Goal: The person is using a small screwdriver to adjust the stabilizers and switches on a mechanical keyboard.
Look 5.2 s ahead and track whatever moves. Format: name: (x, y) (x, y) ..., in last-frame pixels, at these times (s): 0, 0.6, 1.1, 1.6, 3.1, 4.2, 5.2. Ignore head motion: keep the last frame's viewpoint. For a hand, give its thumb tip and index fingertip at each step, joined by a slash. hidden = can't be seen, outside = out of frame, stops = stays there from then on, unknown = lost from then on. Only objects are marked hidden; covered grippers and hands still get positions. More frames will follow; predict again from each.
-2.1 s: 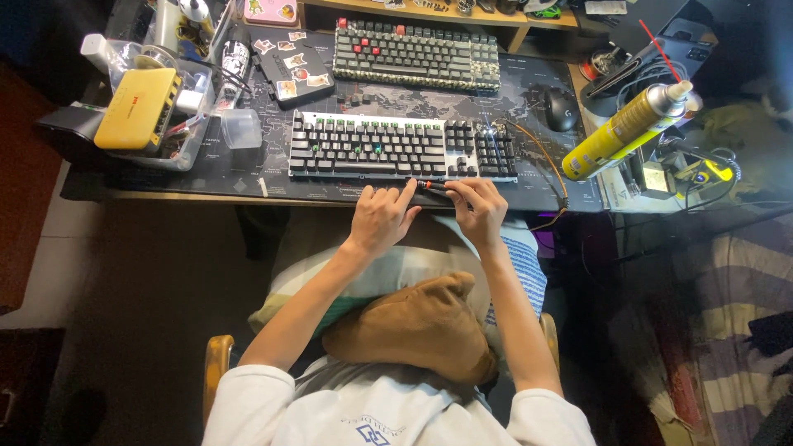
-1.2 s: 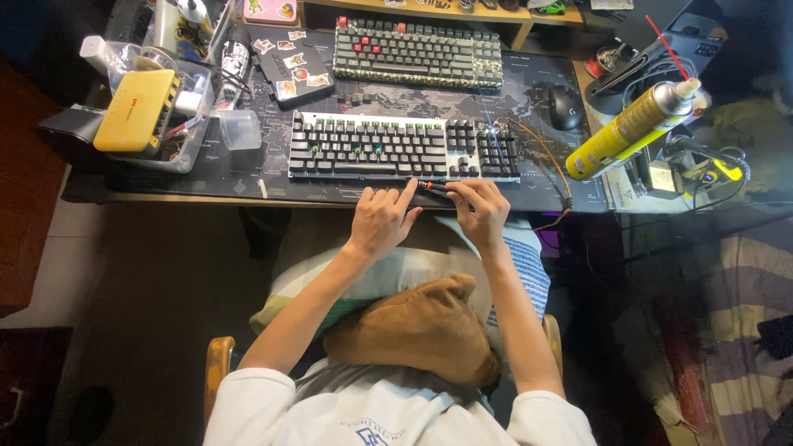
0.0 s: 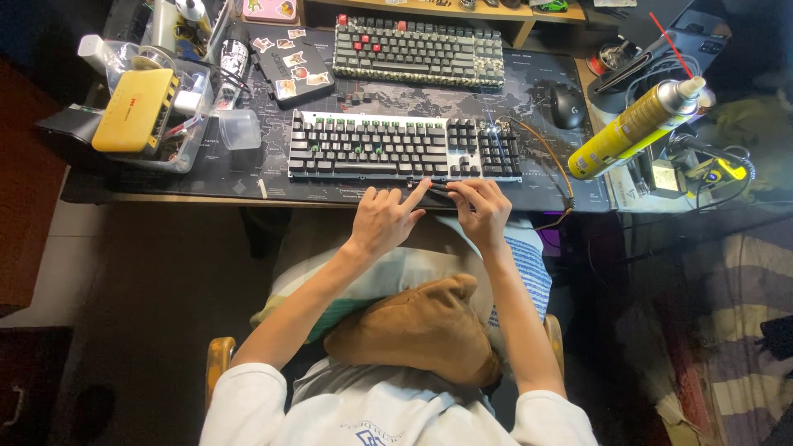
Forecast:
left hand: (421, 211)/(428, 181) (426, 215)/(433, 186) (424, 216)/(429, 184) (422, 216)/(426, 181) (420, 215)/(415, 181) stops

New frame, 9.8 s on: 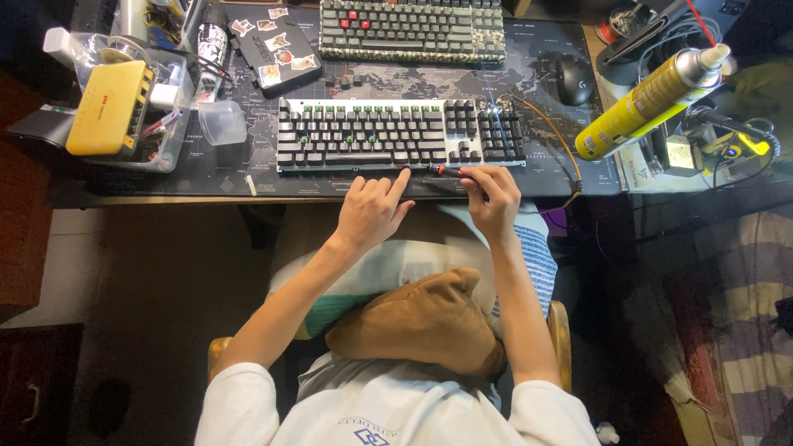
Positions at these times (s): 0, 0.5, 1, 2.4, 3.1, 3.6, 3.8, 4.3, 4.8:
right hand: (461, 176)/(462, 169) (461, 177)/(462, 169) (461, 178)/(462, 169) (449, 170)/(446, 170) (451, 170)/(448, 170) (451, 171)/(448, 172) stops

